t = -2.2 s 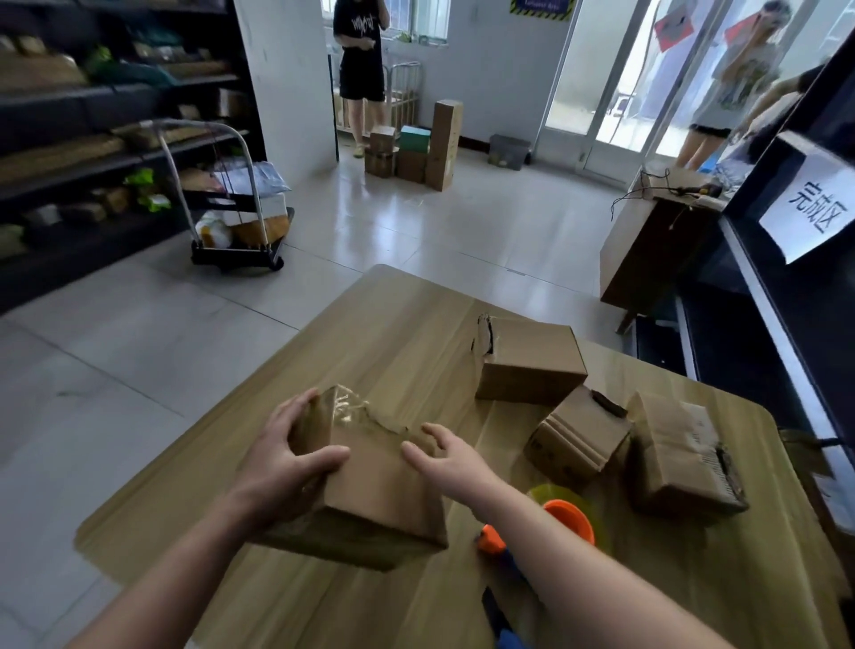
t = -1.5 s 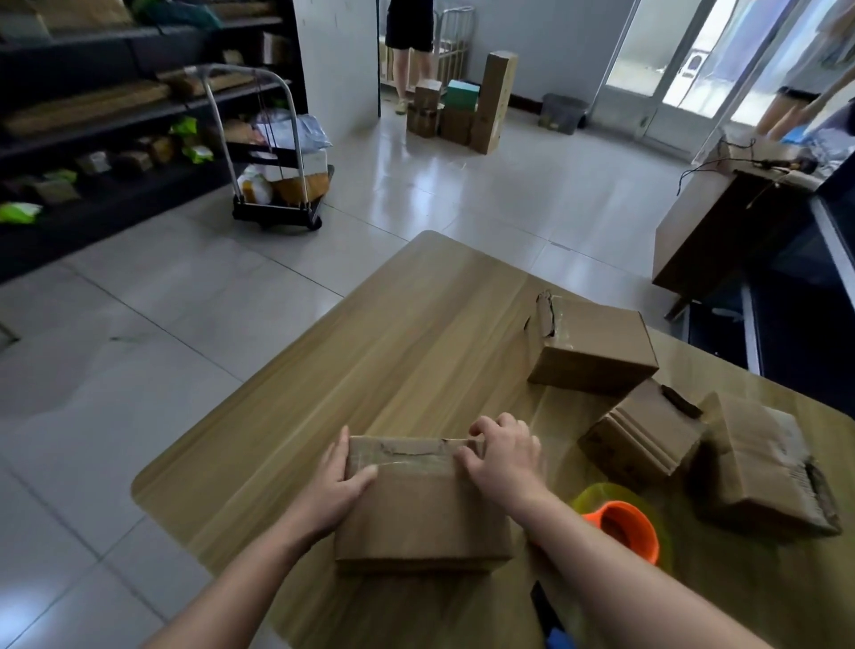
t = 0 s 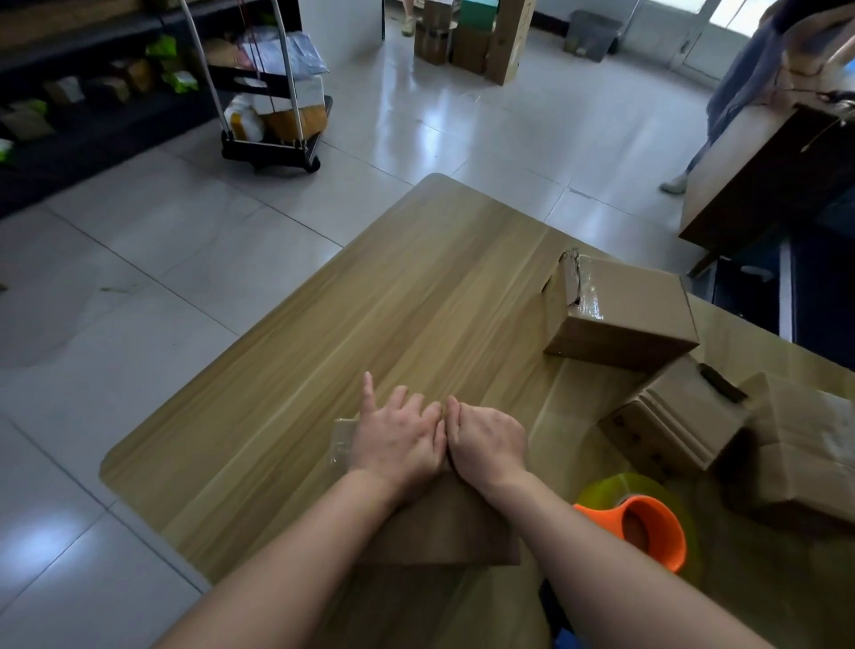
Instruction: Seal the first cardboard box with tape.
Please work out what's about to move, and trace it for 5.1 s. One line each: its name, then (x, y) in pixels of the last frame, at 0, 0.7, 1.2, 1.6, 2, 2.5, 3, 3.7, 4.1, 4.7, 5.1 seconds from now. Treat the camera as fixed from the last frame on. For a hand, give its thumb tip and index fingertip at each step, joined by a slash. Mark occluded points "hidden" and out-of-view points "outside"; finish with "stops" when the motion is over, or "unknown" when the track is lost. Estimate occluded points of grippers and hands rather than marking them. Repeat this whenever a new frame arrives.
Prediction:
cardboard box with white shipping label: (425, 495) (415, 494) (427, 379) (424, 413) (420, 434) (421, 435) (421, 435) (428, 436) (424, 434) (440, 429) (446, 416)
left hand: (445, 421)/(435, 414) (388, 392)/(359, 371) (365, 364)/(355, 297) (343, 340)/(341, 349) (352, 433)/(340, 408) (440, 506)/(427, 406) (424, 477)/(379, 416) (394, 444)/(341, 420) (388, 441)/(367, 433) (402, 442)/(385, 458) (383, 414)/(376, 405)
right hand: (451, 394)/(450, 418) (461, 390)/(471, 426) (505, 351)/(514, 321) (498, 344)/(505, 373) (479, 414)/(503, 428) (426, 423)/(433, 371) (420, 430)/(448, 377) (461, 424)/(521, 409) (485, 433)/(507, 432) (487, 404)/(502, 430) (481, 420)/(496, 420)

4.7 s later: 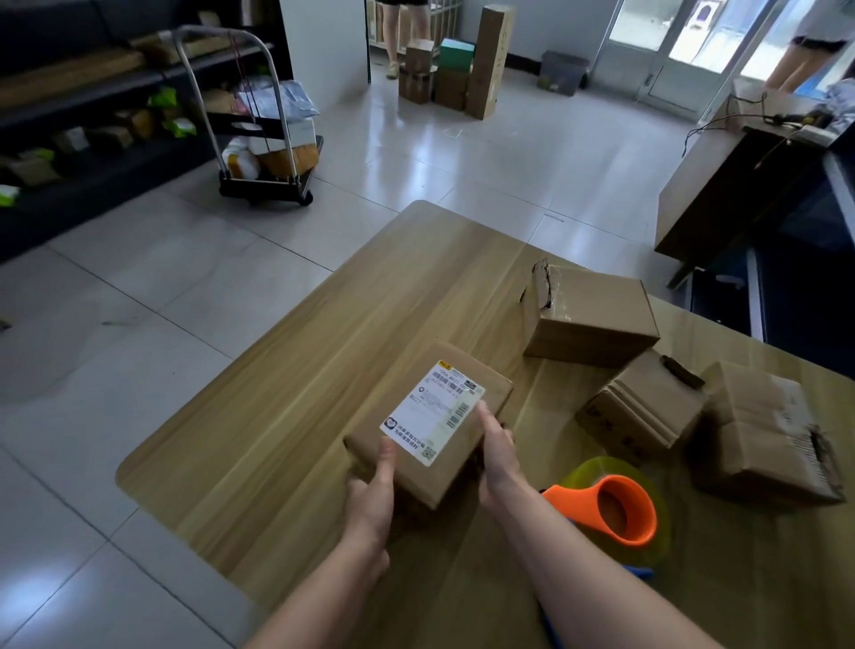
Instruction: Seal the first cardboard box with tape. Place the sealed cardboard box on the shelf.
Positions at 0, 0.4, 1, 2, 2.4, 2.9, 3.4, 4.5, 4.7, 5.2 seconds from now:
cardboard box with white shipping label: (429, 422) (434, 410) (546, 322) hidden hidden hidden hidden hidden hidden hidden
left hand: (393, 429)/(380, 452) (377, 410)/(371, 404) (485, 289)/(487, 290) unknown
right hand: (469, 396)/(487, 425) (466, 413)/(480, 413) (592, 337)/(609, 314) unknown

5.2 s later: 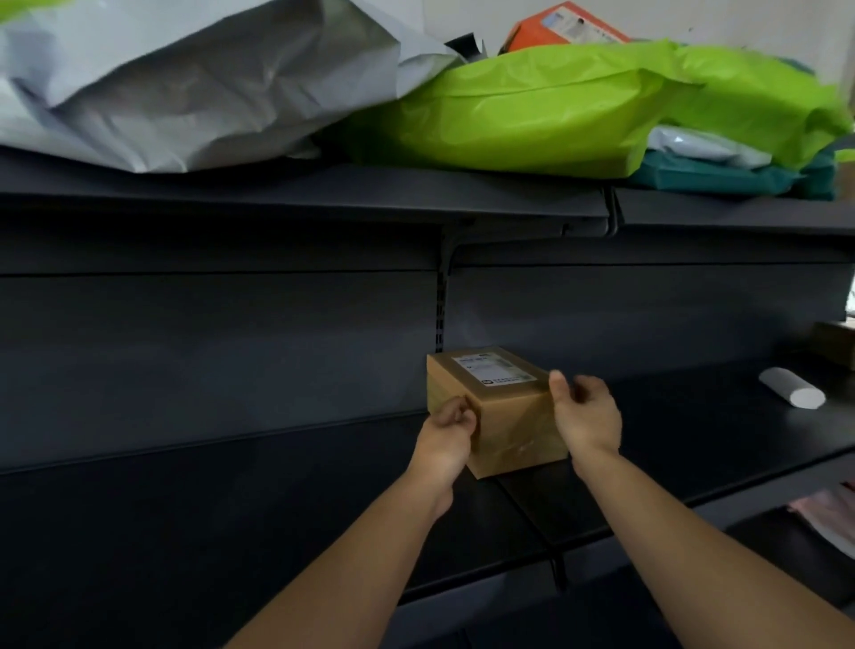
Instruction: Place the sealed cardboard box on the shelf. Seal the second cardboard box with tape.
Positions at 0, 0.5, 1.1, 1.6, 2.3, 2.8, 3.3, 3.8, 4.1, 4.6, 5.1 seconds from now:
left hand: (467, 414)/(481, 400) (325, 372)/(334, 379) outside unknown
right hand: (556, 368)/(574, 375) (406, 333)/(412, 322) outside outside unknown

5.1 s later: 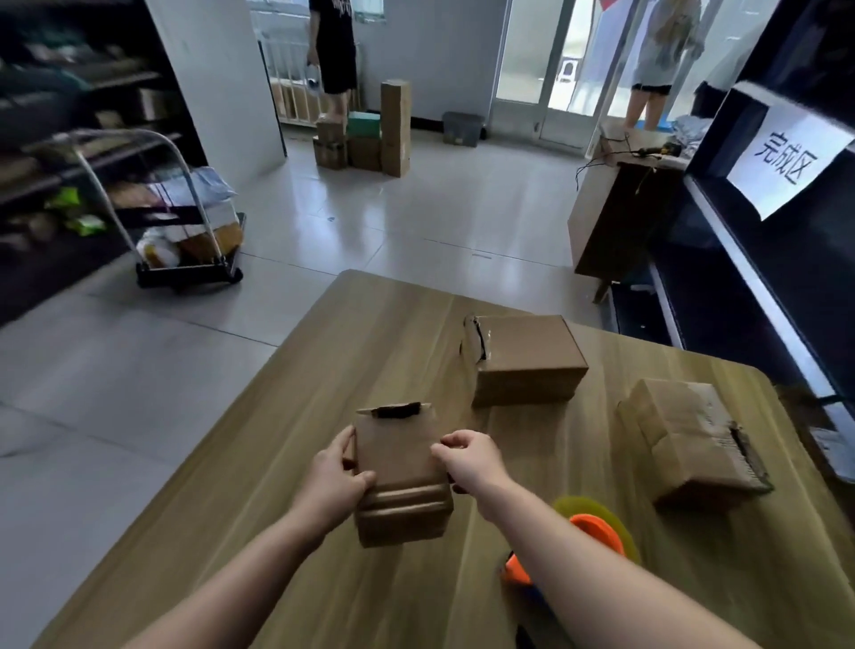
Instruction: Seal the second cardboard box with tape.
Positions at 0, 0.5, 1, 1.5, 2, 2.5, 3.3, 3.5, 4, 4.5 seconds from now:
small creased cardboard box: (401, 472) (369, 536) (370, 539) (371, 542) (369, 542) (376, 544) stops
orange and blue tape dispenser: (581, 542) (581, 542) (581, 542) (581, 542) (581, 542) (581, 542) (581, 542) (581, 542) (581, 542) (560, 566)
left hand: (374, 475)/(355, 424) (345, 527)/(323, 475) (353, 478)/(356, 472) (358, 477)/(359, 473) (354, 479)/(360, 475) (342, 474)/(356, 464) (364, 482)/(364, 476) (362, 480)/(366, 471) (365, 439)/(380, 437) (473, 448)/(488, 449)
right hand: (430, 446)/(433, 442) (397, 485)/(414, 498) (384, 470)/(388, 467) (381, 471)/(386, 473) (380, 472)/(387, 477) (393, 465)/(401, 461) (396, 465)/(400, 463) (399, 464)/(402, 461) (427, 454)/(430, 453) (521, 500)/(560, 500)

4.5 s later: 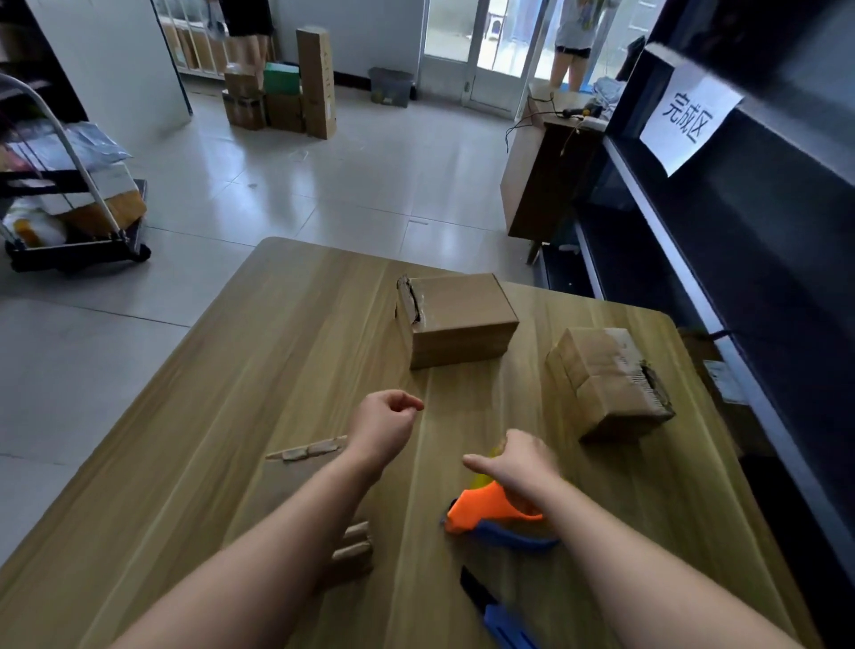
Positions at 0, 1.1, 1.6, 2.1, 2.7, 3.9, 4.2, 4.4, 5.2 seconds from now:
orange and blue tape dispenser: (501, 508) (448, 438) (424, 433) (424, 435) (419, 433) (419, 426) (408, 422) (405, 422) (420, 418)
left hand: (413, 408)/(427, 408) (404, 395)/(404, 402) (376, 381)/(377, 402) (385, 381)/(375, 404) (375, 385)/(352, 407) (342, 389)/(339, 401) (320, 407)/(318, 421) (311, 413)/(310, 426) (292, 427)/(282, 449)
right hand: (463, 453)/(500, 449) (426, 442)/(438, 441) (404, 438)/(416, 432) (406, 439)/(416, 435) (399, 437)/(410, 433) (394, 429)/(413, 428) (377, 419)/(406, 420) (373, 421)/(404, 422) (384, 422)/(415, 417)

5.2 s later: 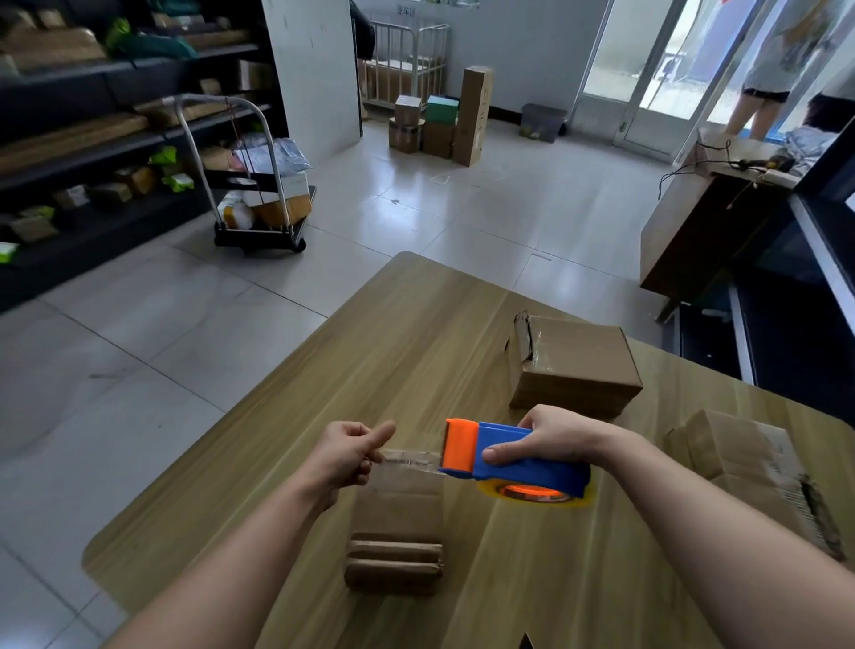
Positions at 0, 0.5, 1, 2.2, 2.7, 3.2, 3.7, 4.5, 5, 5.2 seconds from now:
orange and blue tape dispenser: (518, 460) (515, 456) (512, 464) (504, 465) (503, 466) (502, 468) (502, 470) (551, 478) (540, 490) (522, 494)
left hand: (394, 430)/(381, 447) (378, 418)/(365, 431) (374, 443)/(362, 461) (374, 448)/(361, 464) (374, 445)/(357, 465) (370, 442)/(361, 447) (437, 518)/(414, 441) (434, 520)/(416, 441) stops
right hand: (481, 453)/(509, 457) (485, 444)/(503, 450) (471, 453)/(504, 457) (465, 456)/(495, 454) (465, 459)/(494, 453) (464, 464)/(493, 453) (467, 465)/(496, 465) (516, 481)/(537, 472) (492, 491)/(535, 482) (474, 493)/(517, 485)

